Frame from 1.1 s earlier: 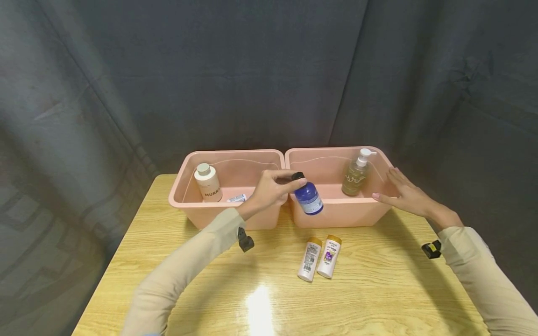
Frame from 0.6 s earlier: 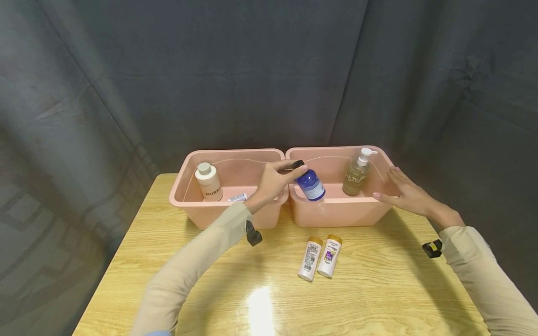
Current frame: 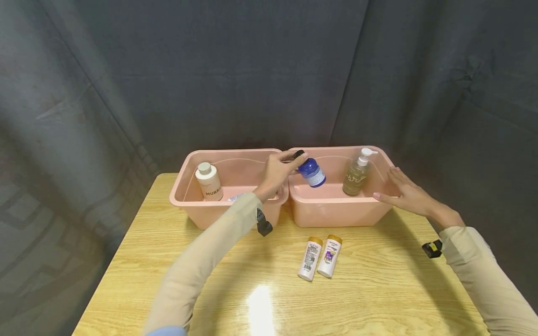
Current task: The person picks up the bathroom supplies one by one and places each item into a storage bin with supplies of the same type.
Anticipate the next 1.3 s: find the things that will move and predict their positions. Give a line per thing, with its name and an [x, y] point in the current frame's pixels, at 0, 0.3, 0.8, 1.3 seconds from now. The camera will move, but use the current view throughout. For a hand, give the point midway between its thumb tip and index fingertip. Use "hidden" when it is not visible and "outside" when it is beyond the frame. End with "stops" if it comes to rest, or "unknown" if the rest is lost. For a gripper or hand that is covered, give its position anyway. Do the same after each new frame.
blue bottle with black cap: [311, 171] [310, 169] [310, 163] [307, 160]

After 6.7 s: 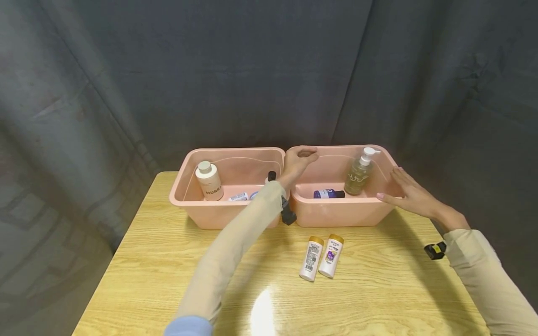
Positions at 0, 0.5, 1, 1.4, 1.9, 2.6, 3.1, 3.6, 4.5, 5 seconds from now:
left hand: [322, 151] [323, 155] [324, 158] [327, 163] [326, 168] [328, 179] [327, 186] [325, 194] [327, 219] [326, 229]

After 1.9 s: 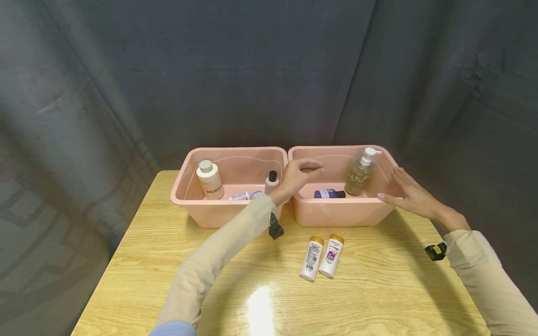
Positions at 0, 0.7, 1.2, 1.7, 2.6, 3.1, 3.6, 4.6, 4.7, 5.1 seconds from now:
left hand: [328, 167] [330, 179] [329, 186] [327, 194] [328, 219] [328, 229] [327, 232] [319, 225] stops

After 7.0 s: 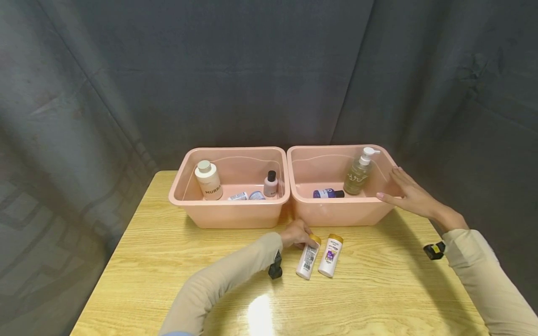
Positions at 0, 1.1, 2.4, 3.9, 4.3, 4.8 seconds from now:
small white shampoo bottle with gold cap: [308, 258] [309, 252] [317, 243] [330, 237] [332, 232] [333, 221]
left hand: [320, 247] [319, 241] [328, 227] [343, 222] [344, 216] [343, 203]

